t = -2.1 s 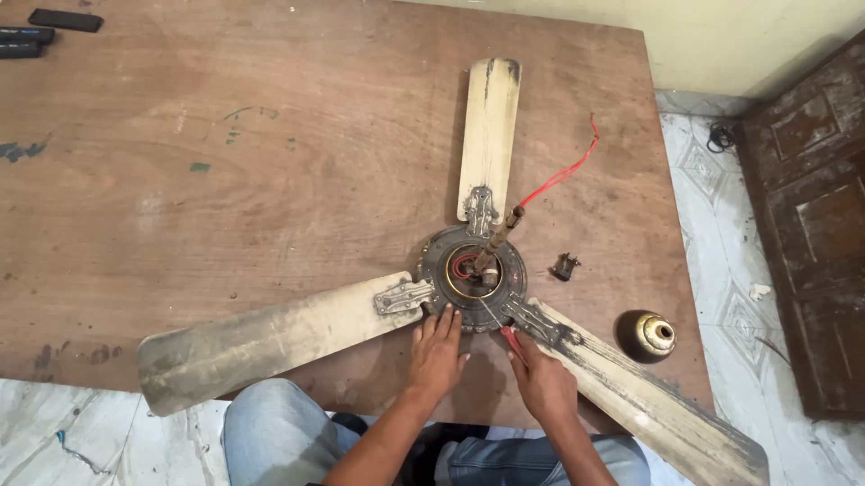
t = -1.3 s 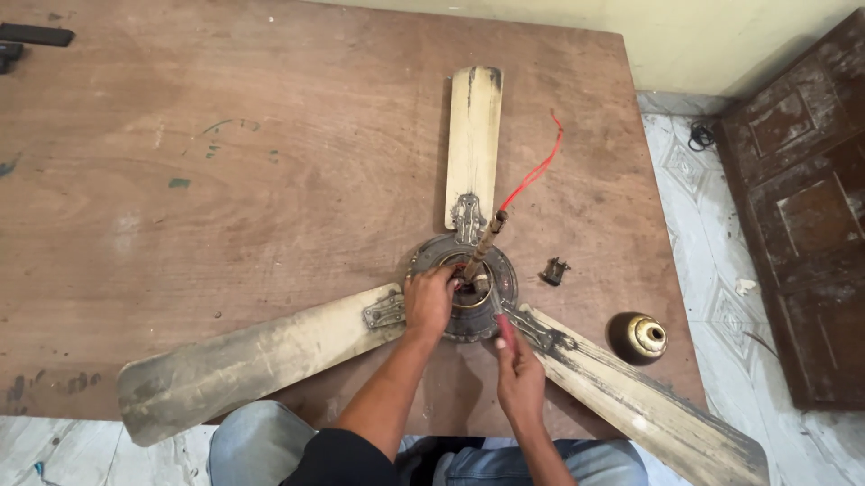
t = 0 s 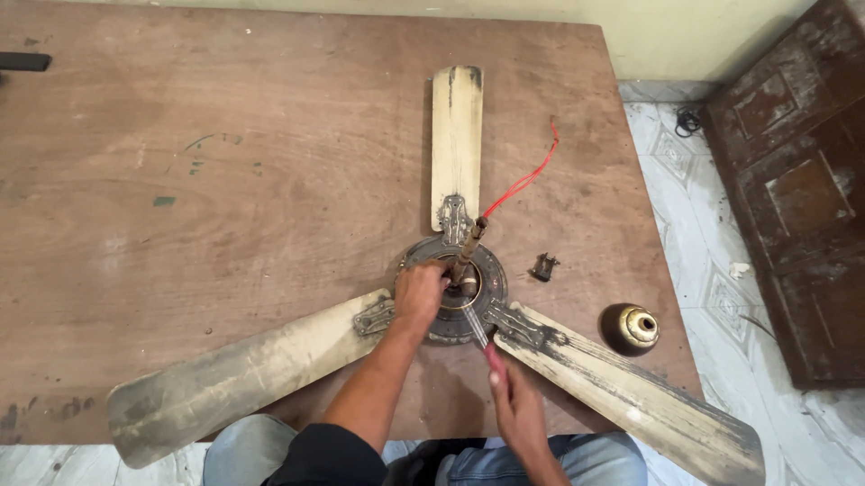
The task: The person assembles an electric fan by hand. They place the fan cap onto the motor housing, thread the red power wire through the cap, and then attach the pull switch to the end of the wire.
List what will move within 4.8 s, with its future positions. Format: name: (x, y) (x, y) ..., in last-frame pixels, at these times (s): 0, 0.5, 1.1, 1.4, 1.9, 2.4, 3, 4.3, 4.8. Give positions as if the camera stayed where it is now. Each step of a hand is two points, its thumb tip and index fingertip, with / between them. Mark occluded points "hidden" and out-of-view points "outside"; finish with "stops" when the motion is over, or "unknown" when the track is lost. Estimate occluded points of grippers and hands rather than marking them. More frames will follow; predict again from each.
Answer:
red-handled screwdriver: (487, 346) (464, 397) (463, 380) (457, 388) (460, 416) stops
brown and gold fan cap: (631, 328) (631, 328) (631, 328) (630, 324) (668, 303) (499, 384) (449, 373) (479, 364) (459, 371)
left hand: (448, 281)/(446, 271) (428, 362)/(425, 346) (444, 406)/(449, 374) (447, 404)/(453, 381) (434, 398)/(439, 388) (414, 363)/(444, 355) (411, 358)/(438, 339) (478, 397)/(414, 326) (485, 402)/(421, 330)
right hand: (496, 376)/(495, 361) (482, 410)/(472, 387) (572, 355)/(601, 332) (605, 336)/(661, 306) (650, 317)/(693, 300) (553, 392)/(501, 371) (492, 359)/(465, 353) (504, 370)/(496, 329) (459, 420)/(490, 336)

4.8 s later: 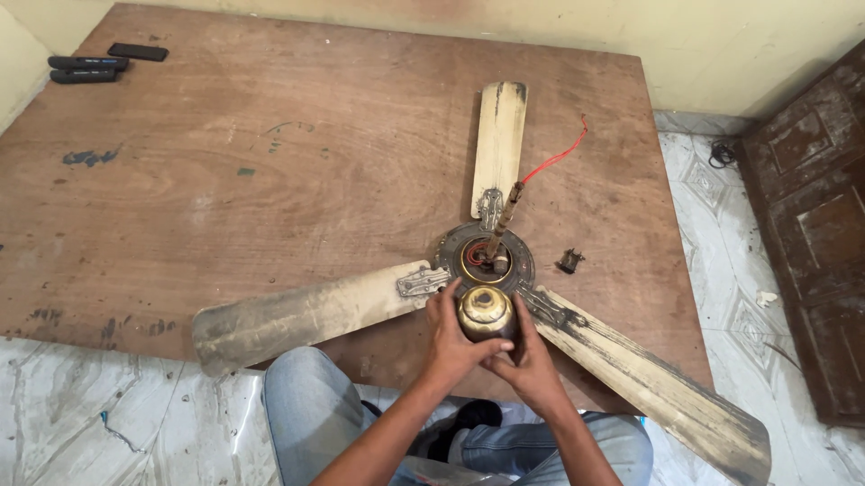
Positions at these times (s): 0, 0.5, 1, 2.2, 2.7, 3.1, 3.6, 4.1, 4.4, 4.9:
brown and gold fan cap: (487, 313) (492, 311) (490, 304) (485, 305) (495, 298) (489, 307) (498, 309) (504, 290) (583, 238) (648, 221)
red power wire: (564, 154) (564, 154) (564, 154) (564, 154) (564, 154) (564, 154) (564, 154) (564, 154) (564, 154) (570, 123)
left hand: (506, 347)/(454, 283) (496, 348)/(474, 283) (494, 343)/(472, 273) (442, 279)/(500, 320) (505, 321)/(464, 282) (482, 313)/(477, 291) (501, 350)/(490, 272) (512, 324)/(483, 257) (535, 241)/(495, 171) (550, 159)/(547, 169)
right hand: (483, 360)/(515, 294) (491, 347)/(520, 282) (483, 341)/(517, 282) (513, 292)/(512, 278) (533, 296)/(499, 292) (498, 334)/(489, 327) (505, 309)/(508, 296) (490, 308)/(515, 267) (587, 248)/(583, 238) (716, 224)/(621, 210)

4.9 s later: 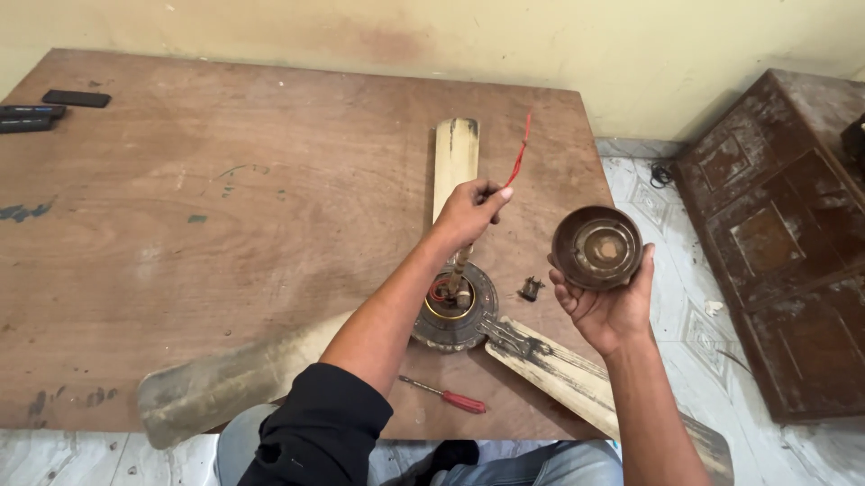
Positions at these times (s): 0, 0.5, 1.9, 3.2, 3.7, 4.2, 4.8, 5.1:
brown and gold fan cap: (597, 248) (593, 202) (476, 219) (472, 221) (456, 241) (468, 240) stops
red power wire: (519, 159) (522, 180) (514, 174) (501, 159) (500, 174) (499, 171) (507, 182) (514, 179)
left hand: (504, 192)/(502, 201) (508, 205)/(512, 206) (511, 225)/(509, 204) (429, 215)/(442, 204) (462, 266)/(429, 214) (482, 270)/(442, 211) (489, 266)/(438, 210) (495, 262)/(439, 217)
right hand: (657, 248)/(573, 238) (659, 196)/(572, 197) (502, 204)/(495, 182) (497, 180)/(495, 179) (504, 178)/(496, 183) (502, 177)/(495, 180) (480, 225)/(476, 215) (484, 219)/(482, 215)

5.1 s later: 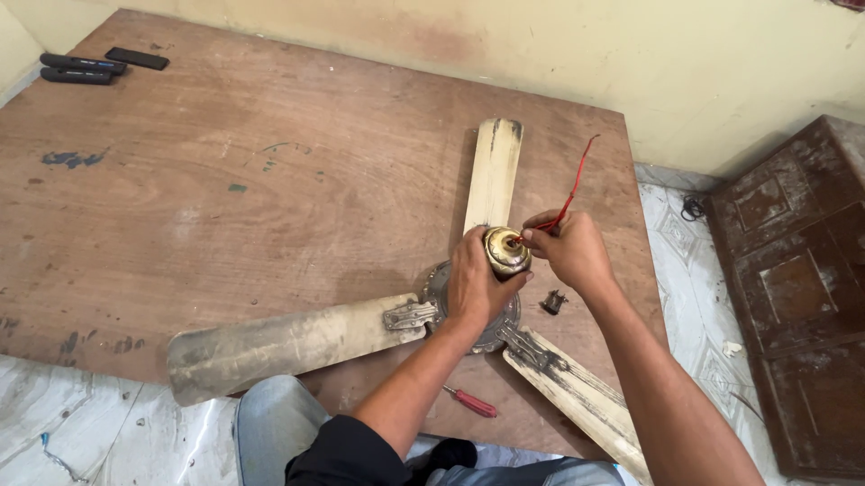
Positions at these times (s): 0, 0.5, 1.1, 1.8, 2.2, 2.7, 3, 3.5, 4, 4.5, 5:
red power wire: (569, 198) (568, 197) (572, 199) (567, 197) (570, 195) (569, 193) (564, 193) (568, 194) (571, 199) (570, 201) (579, 252)
left hand: (531, 278)/(481, 225) (533, 271)/(479, 221) (529, 270)/(487, 218) (537, 277)/(505, 216) (526, 279)/(495, 218) (528, 268)/(493, 224) (519, 270)/(481, 229) (523, 276)/(492, 232) (522, 286)/(497, 233) stops
right hand: (527, 233)/(525, 229) (524, 231)/(530, 228) (522, 231)/(523, 232) (529, 231)/(537, 229) (536, 224)/(536, 224) (532, 222)/(529, 222) (527, 218)/(522, 222) (511, 242)/(508, 238) (510, 251)/(507, 237) (510, 255)/(509, 240) (508, 247)/(523, 241)

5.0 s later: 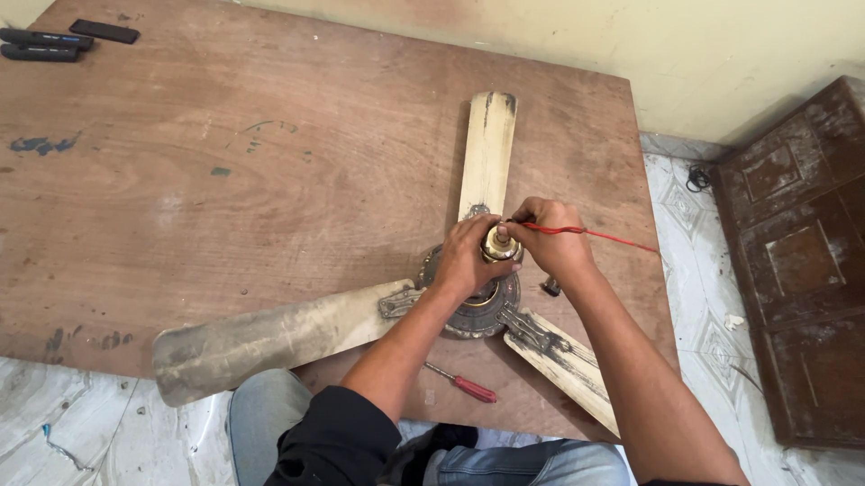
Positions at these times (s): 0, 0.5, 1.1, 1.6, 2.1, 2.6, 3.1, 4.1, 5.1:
brown and gold fan cap: (500, 247) (501, 248) (496, 251) (489, 258) (488, 261) (483, 267) (481, 270) (480, 269) (475, 266)
red power wire: (578, 231) (585, 231) (583, 224) (586, 223) (586, 221) (584, 227) (582, 225) (581, 225) (586, 203)
left hand: (515, 270)/(496, 217) (516, 272)/(497, 220) (512, 273)/(489, 221) (503, 281)/(485, 233) (501, 283)/(484, 236) (495, 287)/(480, 243) (492, 289)/(478, 246) (492, 292)/(472, 244) (479, 312)/(446, 254)
right hand: (504, 227)/(520, 221) (507, 230)/(511, 222) (503, 230)/(506, 217) (503, 225)/(505, 215) (502, 222)/(504, 209) (499, 225)/(502, 212) (499, 224)/(501, 212) (499, 221)/(501, 207) (467, 284)/(496, 246)

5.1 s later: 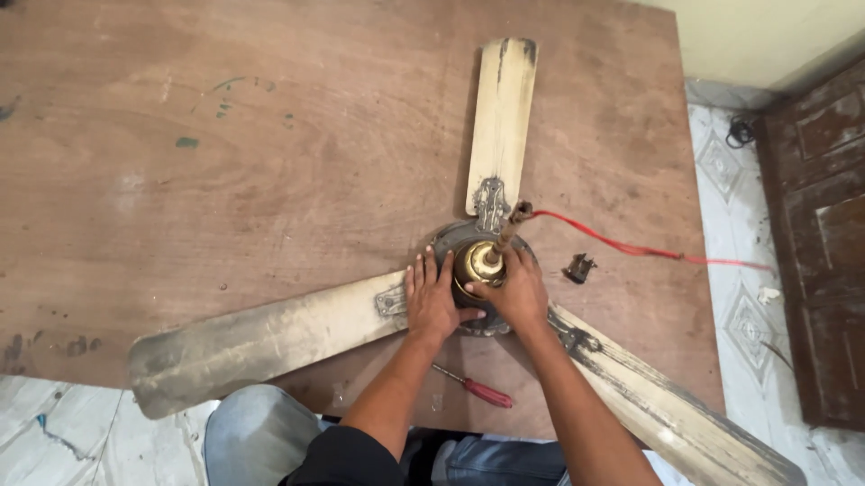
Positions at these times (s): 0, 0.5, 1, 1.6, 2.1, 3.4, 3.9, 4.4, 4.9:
right hand: (470, 289)/(504, 244) (471, 291)/(504, 246) (473, 295)/(503, 250) (477, 297)/(497, 238) (468, 292)/(503, 253) (463, 289)/(508, 249) (474, 299)/(504, 242) (479, 305)/(506, 243) (482, 306)/(499, 242)

